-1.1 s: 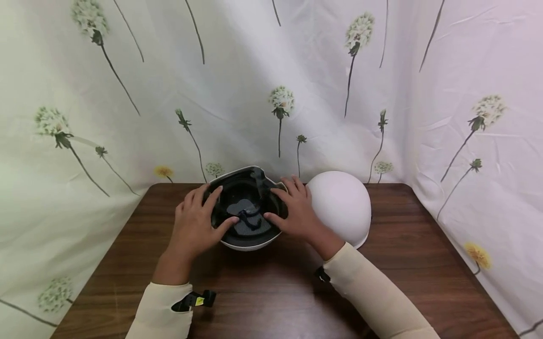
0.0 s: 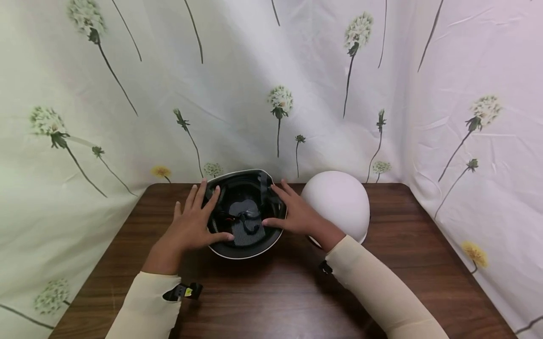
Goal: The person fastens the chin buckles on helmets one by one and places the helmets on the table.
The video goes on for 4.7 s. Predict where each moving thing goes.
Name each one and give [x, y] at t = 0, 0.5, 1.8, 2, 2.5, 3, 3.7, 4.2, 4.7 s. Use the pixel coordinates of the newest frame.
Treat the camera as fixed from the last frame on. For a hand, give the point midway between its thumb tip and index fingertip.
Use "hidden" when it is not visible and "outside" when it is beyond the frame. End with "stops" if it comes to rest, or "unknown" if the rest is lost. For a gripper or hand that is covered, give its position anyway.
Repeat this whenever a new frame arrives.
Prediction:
white helmet with black lining: [244, 214] [246, 216] [259, 213] [260, 214] [264, 215] [266, 214] stops
right hand: [257, 202] [259, 207] [261, 197] [258, 196] [252, 192] [254, 189] stops

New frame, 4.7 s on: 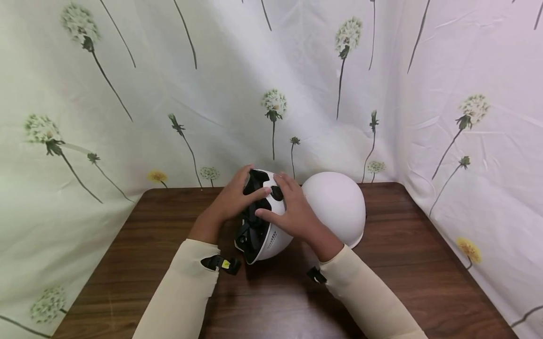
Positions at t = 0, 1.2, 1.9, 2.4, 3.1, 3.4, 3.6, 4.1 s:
white helmet with black lining: [266, 217] [267, 218] [274, 222] [271, 222] [261, 220] [256, 221] [255, 221] [247, 221]
left hand: [250, 175] [249, 179] [247, 181] [238, 183] [224, 186] [218, 187] [218, 190] [210, 193]
right hand: [254, 191] [273, 191] [273, 191] [276, 198] [261, 201] [261, 205] [260, 205] [250, 206]

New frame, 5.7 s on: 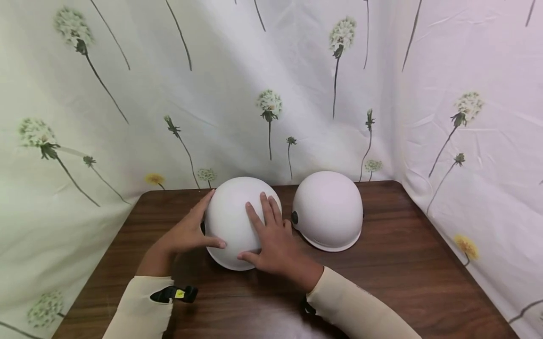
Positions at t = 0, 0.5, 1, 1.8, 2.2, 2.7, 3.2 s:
left hand: [210, 215] [212, 215] [217, 214] [225, 215] stops

